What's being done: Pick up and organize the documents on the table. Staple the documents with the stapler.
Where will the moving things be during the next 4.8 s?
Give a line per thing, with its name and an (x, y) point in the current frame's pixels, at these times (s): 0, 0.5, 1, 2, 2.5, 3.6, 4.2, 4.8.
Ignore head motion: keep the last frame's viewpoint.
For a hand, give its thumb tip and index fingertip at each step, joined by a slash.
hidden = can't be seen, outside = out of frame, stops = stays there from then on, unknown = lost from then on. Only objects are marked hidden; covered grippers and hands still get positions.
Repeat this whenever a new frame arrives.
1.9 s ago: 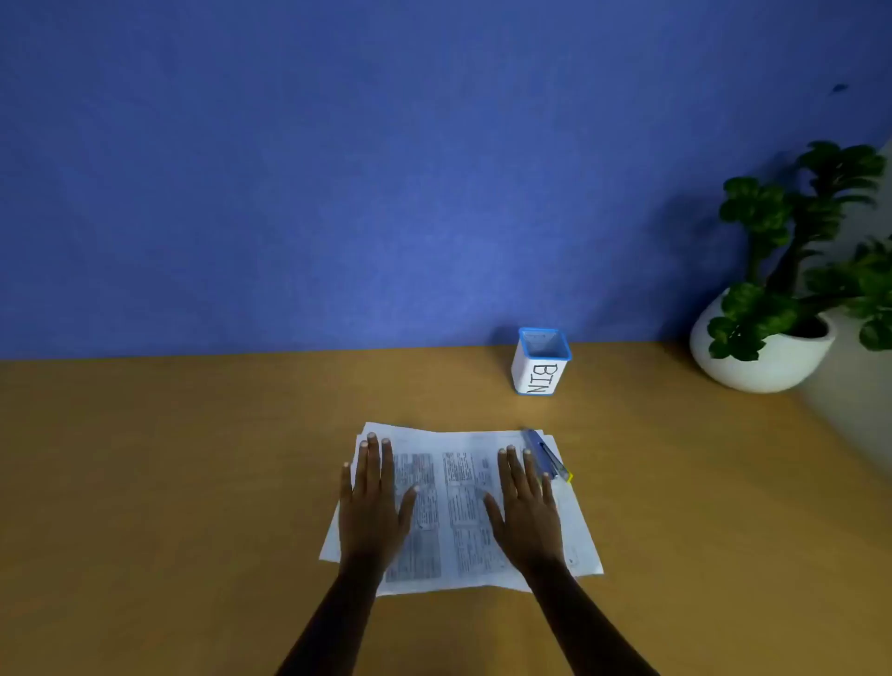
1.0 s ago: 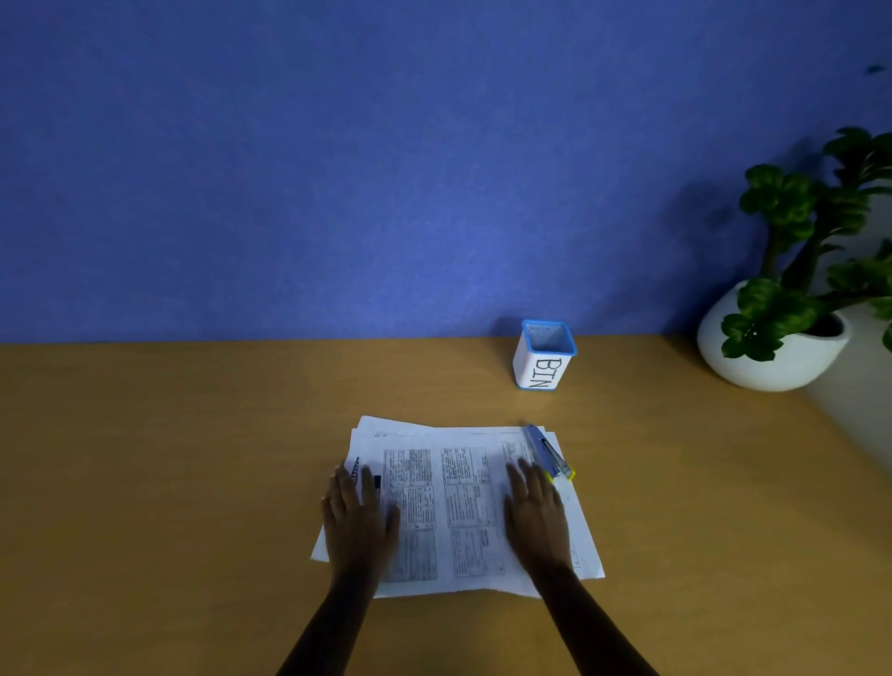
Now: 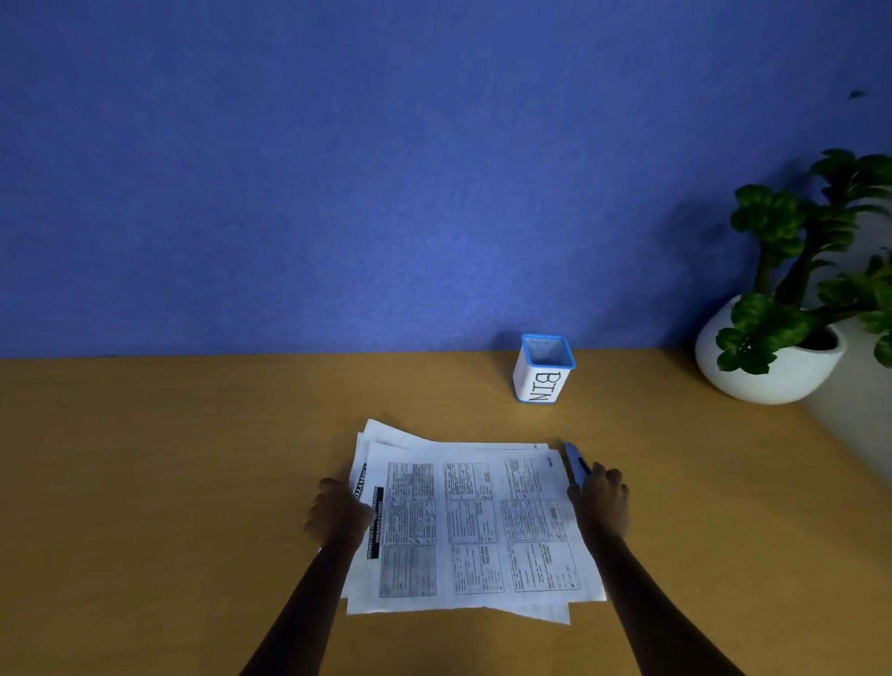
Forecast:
stack of printed white papers: (467, 524) (434, 496) (460, 458) (460, 425) (441, 456) (436, 417) (425, 422) (431, 428)
blue and yellow stapler: (577, 464) (574, 459) (578, 464) (590, 479) (590, 479) (590, 479) (569, 475) (487, 401)
left hand: (368, 518)/(328, 495) (337, 461)/(330, 451) (394, 377)/(395, 366) (399, 329)/(404, 322) (455, 324)/(474, 315) (401, 334)/(391, 325) (388, 356)/(384, 355) (415, 348)/(407, 335)
right hand: (576, 489)/(595, 473) (562, 468)/(581, 444) (496, 397)/(497, 391) (543, 364)/(563, 338) (467, 325)/(452, 316) (572, 396)/(564, 389) (563, 474)/(567, 483) (461, 379)/(442, 395)

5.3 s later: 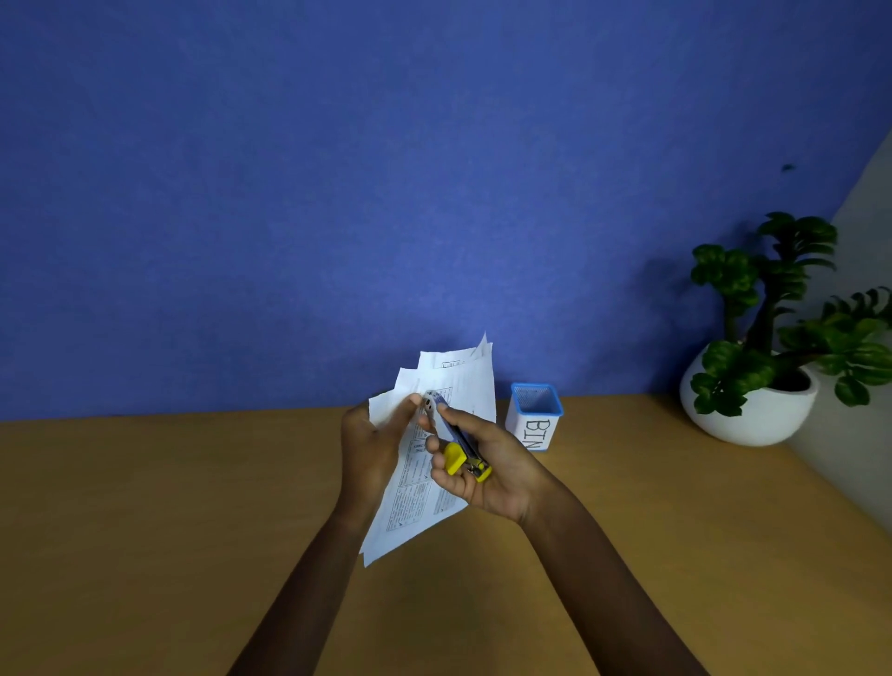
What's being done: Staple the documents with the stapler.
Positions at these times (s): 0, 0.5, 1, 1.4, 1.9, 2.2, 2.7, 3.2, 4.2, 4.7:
stack of printed white papers: (415, 467) (416, 459) (471, 390) (467, 394) (429, 468) (433, 461) (428, 460) (422, 466) (434, 443) (443, 470)
blue and yellow stapler: (457, 438) (456, 441) (460, 436) (462, 436) (475, 444) (473, 434) (464, 433) (456, 436) (470, 430) (467, 417)
left hand: (413, 391)/(414, 386) (419, 388)/(418, 382) (424, 390)/(421, 386) (427, 395)/(431, 385) (422, 385)/(419, 380) (428, 386)/(420, 376) (426, 384)/(424, 384) (426, 384)/(425, 390) (416, 372)/(409, 363) (429, 368)/(410, 358)
right hand: (437, 405)/(419, 425) (436, 404)/(420, 424) (437, 402)/(422, 419) (441, 402)/(432, 424) (452, 407)/(437, 428) (450, 402)/(433, 427) (447, 397)/(430, 423) (439, 396)/(425, 420) (448, 391)/(438, 424) (445, 380)/(433, 410)

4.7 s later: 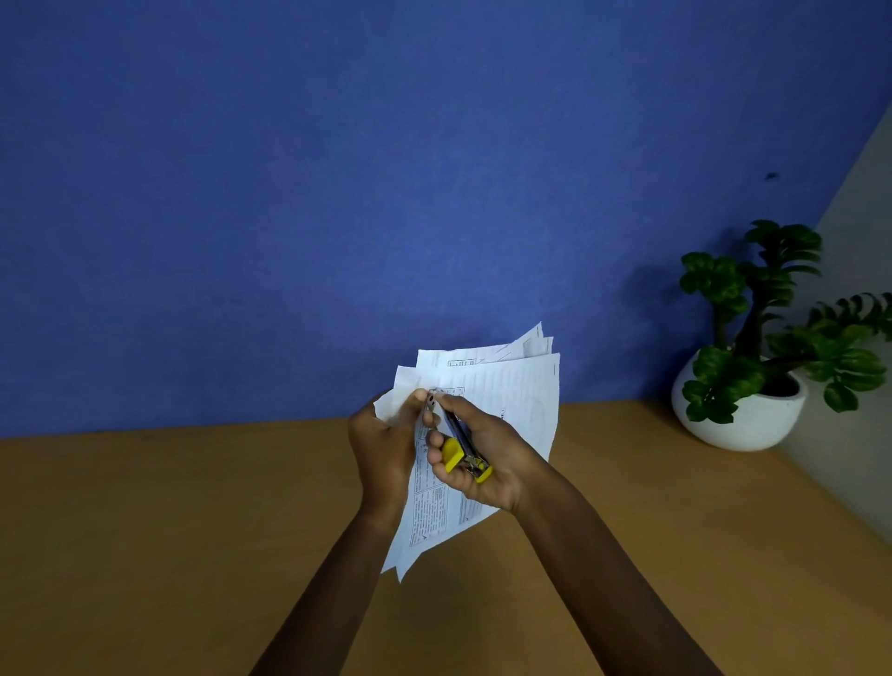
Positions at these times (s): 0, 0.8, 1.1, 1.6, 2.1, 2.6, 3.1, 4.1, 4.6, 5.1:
stack of printed white papers: (435, 488) (442, 450) (442, 491) (436, 493) (432, 498) (433, 484) (430, 468) (433, 459) (436, 434) (456, 480)
blue and yellow stapler: (459, 438) (479, 444) (474, 447) (466, 407) (451, 398) (471, 425) (473, 421) (468, 420) (477, 441) (485, 424)
left hand: (420, 382)/(400, 373) (412, 383)/(407, 381) (413, 391)/(407, 380) (425, 391)/(418, 393) (425, 379)/(414, 381) (425, 375)/(417, 374) (426, 378)/(424, 379) (422, 377)/(421, 374) (431, 370)/(433, 382) (433, 380)/(429, 371)
right hand: (437, 394)/(425, 425) (459, 401)/(451, 431) (447, 401)/(443, 422) (458, 419)/(456, 394) (455, 413)/(447, 386) (446, 394)/(447, 404) (454, 390)/(440, 415) (440, 391)/(438, 408) (451, 415)/(451, 425) (460, 388)/(464, 405)

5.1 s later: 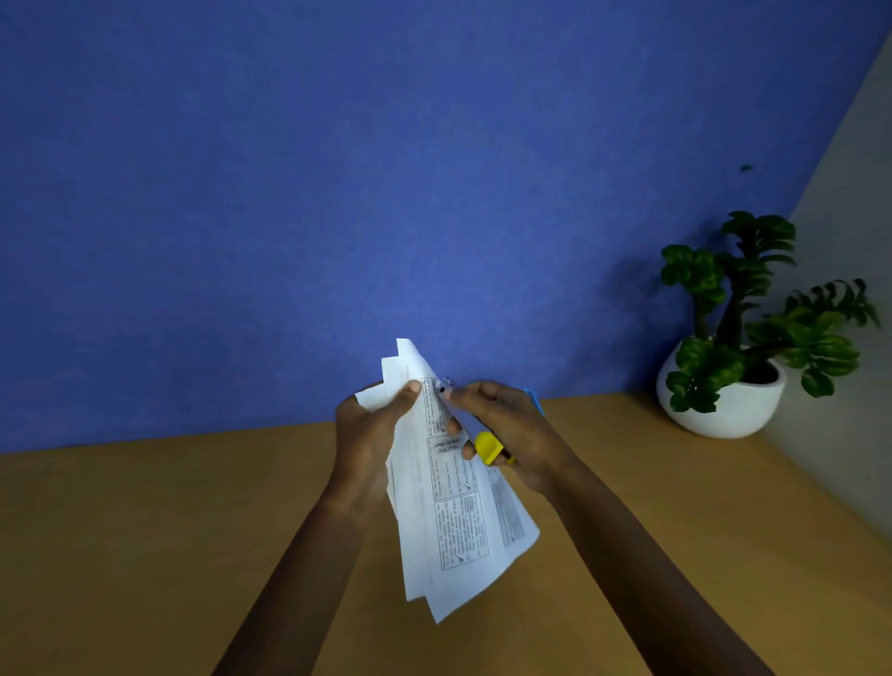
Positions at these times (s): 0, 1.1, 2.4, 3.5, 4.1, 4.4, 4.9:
stack of printed white papers: (443, 481) (432, 489) (430, 478) (433, 475) (463, 498) (460, 494) (454, 487)
blue and yellow stapler: (470, 424) (455, 401) (445, 399) (456, 392) (447, 421) (452, 433) (480, 434)
left hand: (417, 382)/(413, 372) (428, 381)/(407, 366) (411, 378)/(408, 378) (415, 375)/(408, 369) (414, 392)/(429, 395) (422, 403)/(431, 407) (423, 394)/(427, 400)
right hand: (444, 388)/(448, 406) (429, 401)/(443, 381) (419, 394)/(435, 384) (429, 385)/(446, 384) (400, 444)/(429, 401) (413, 442)/(425, 420) (446, 404)/(442, 422)

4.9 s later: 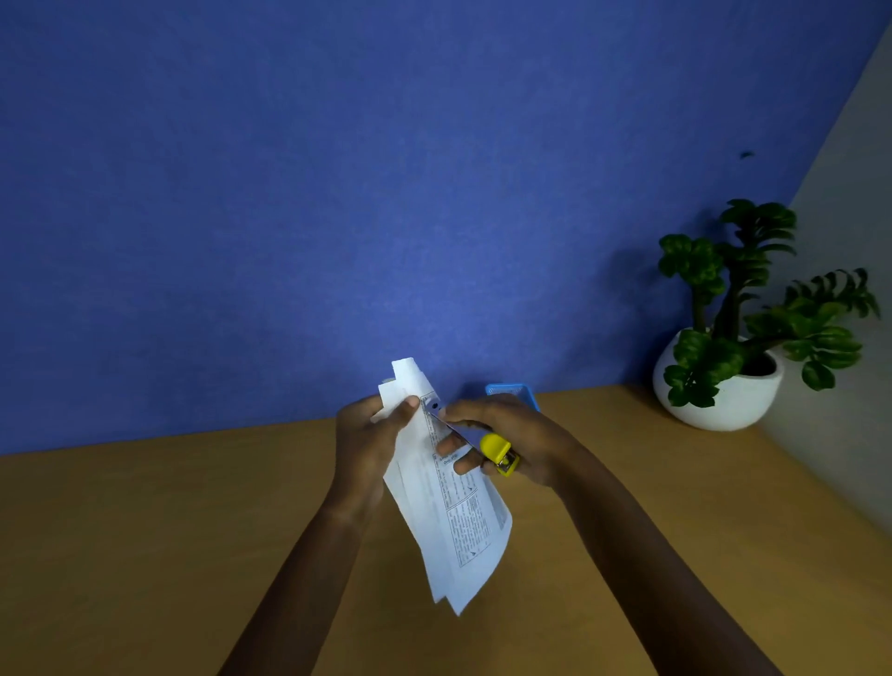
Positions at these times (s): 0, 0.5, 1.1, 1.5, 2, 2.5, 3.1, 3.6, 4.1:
stack of printed white papers: (446, 491) (429, 471) (431, 468) (432, 471) (431, 471) (428, 469) (438, 484) stops
blue and yellow stapler: (472, 435) (472, 433) (472, 430) (469, 431) (474, 434) (471, 447) (473, 449) (468, 447) (463, 457)
left hand: (413, 394)/(417, 400) (417, 394)/(417, 402) (418, 393)/(420, 401) (418, 400)/(419, 400) (422, 407)/(425, 406) (419, 406)/(418, 412) (410, 400)/(407, 397) (415, 408)/(422, 416) (424, 414)/(427, 415)
right hand: (437, 404)/(433, 423) (441, 401)/(433, 421) (433, 402)/(430, 427) (428, 408)/(430, 429) (431, 413)/(438, 430) (419, 417)/(437, 425) (427, 417)/(434, 428) (418, 413)/(425, 435) (416, 421)/(436, 432)

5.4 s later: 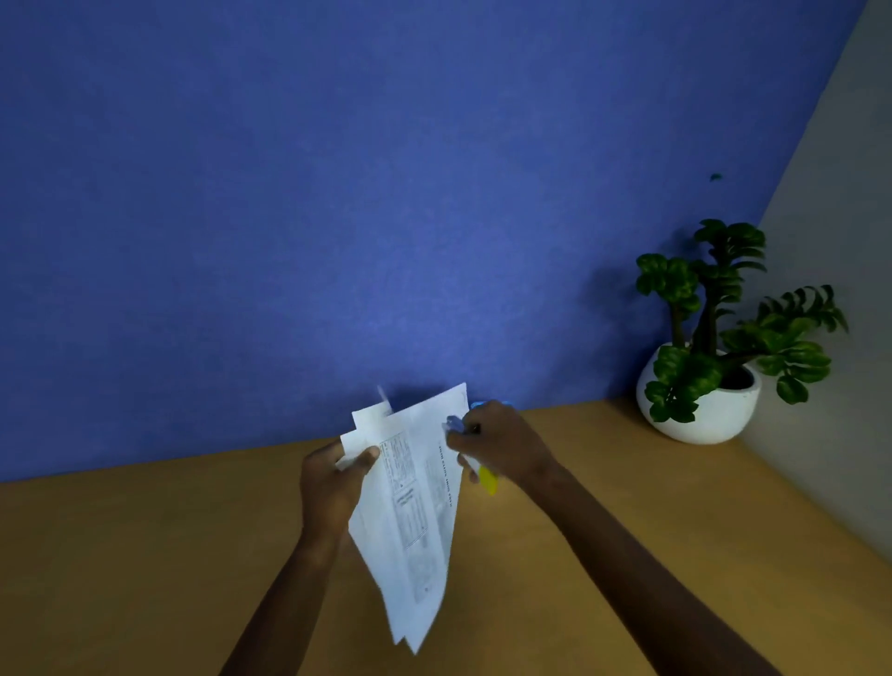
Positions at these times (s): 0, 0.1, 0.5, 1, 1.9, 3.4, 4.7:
stack of printed white papers: (411, 509) (420, 501) (427, 511) (435, 517) (425, 492) (423, 521) (416, 524)
blue and yellow stapler: (470, 454) (458, 453) (438, 442) (433, 451) (462, 485) (455, 428) (457, 435)
left hand: (376, 448)/(380, 455) (383, 444)/(387, 441) (396, 433)/(406, 434) (397, 431)/(403, 433) (405, 445)/(410, 439) (440, 424)/(454, 417) (417, 413)/(395, 401)
right hand: (448, 433)/(471, 459) (432, 446)/(445, 465) (399, 428)/(422, 438) (383, 458)/(412, 446) (423, 453)/(433, 452) (425, 419)/(454, 395) (429, 437)/(433, 407)

